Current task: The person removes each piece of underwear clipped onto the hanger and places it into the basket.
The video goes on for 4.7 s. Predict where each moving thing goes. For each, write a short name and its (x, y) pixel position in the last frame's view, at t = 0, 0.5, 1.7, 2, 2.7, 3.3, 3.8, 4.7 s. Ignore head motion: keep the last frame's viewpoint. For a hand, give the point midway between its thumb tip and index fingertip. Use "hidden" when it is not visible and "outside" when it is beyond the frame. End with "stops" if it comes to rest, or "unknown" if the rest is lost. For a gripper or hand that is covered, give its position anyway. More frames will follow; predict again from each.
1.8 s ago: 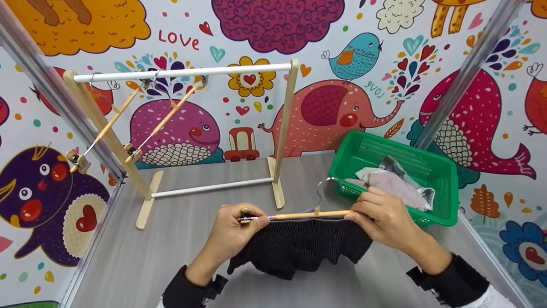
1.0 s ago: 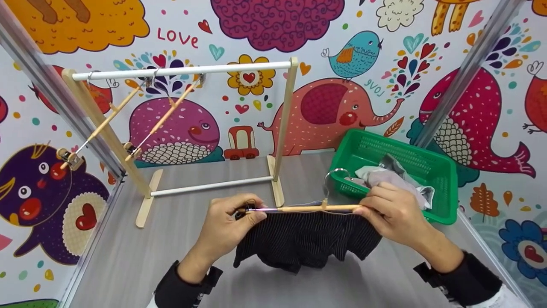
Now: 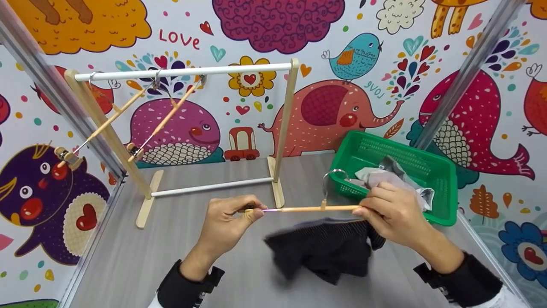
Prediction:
wooden clip hanger: (323, 208) (324, 209) (317, 216) (315, 218) (309, 218) stops
black pinstriped underwear: (323, 249) (350, 264) (350, 264) (349, 263) (350, 262) (349, 262) (349, 261) (332, 260)
left hand: (265, 215) (267, 211) (279, 230) (276, 232) (270, 232) stops
right hand: (356, 215) (357, 216) (351, 221) (351, 217) (365, 213) (367, 216) (370, 216) (366, 208)

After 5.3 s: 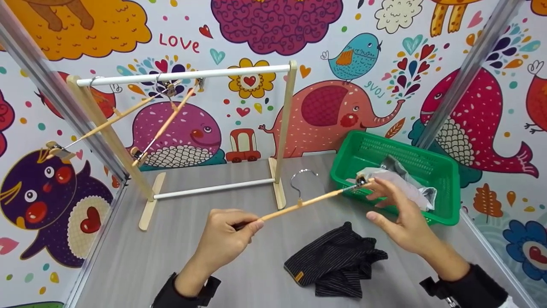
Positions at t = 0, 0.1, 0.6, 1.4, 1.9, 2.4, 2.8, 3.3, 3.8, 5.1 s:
wooden clip hanger: (301, 204) (298, 202) (287, 192) (274, 178) (267, 174) (265, 173) (264, 175) (262, 173) (255, 169) (229, 158)
left hand: (264, 228) (263, 226) (255, 219) (244, 209) (239, 208) (237, 208) (236, 210) (235, 207) (230, 204) (210, 191)
right hand: (371, 201) (369, 202) (357, 213) (341, 230) (331, 243) (328, 254) (326, 260) (326, 266) (327, 267) (333, 259)

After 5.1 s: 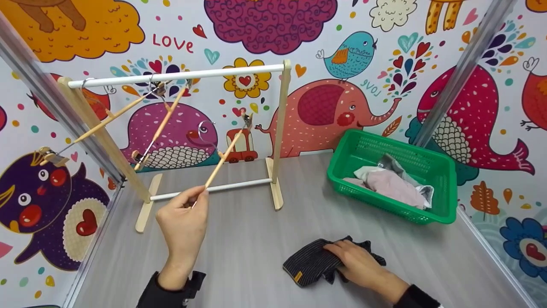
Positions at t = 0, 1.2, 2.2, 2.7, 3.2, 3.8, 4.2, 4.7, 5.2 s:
wooden clip hanger: (224, 159) (221, 125) (221, 107) (223, 108) (217, 108) (216, 112) stops
black pinstriped underwear: (323, 261) (324, 245) (332, 233) (338, 225) (340, 220) (346, 210) (355, 196) (368, 172) (378, 153)
left hand: (205, 192) (206, 154) (211, 135) (217, 140) (215, 147) (218, 164) (216, 172) (220, 190) (233, 214)
right hand: (330, 259) (335, 243) (345, 231) (350, 223) (353, 219) (361, 210) (369, 198) (383, 175) (396, 158)

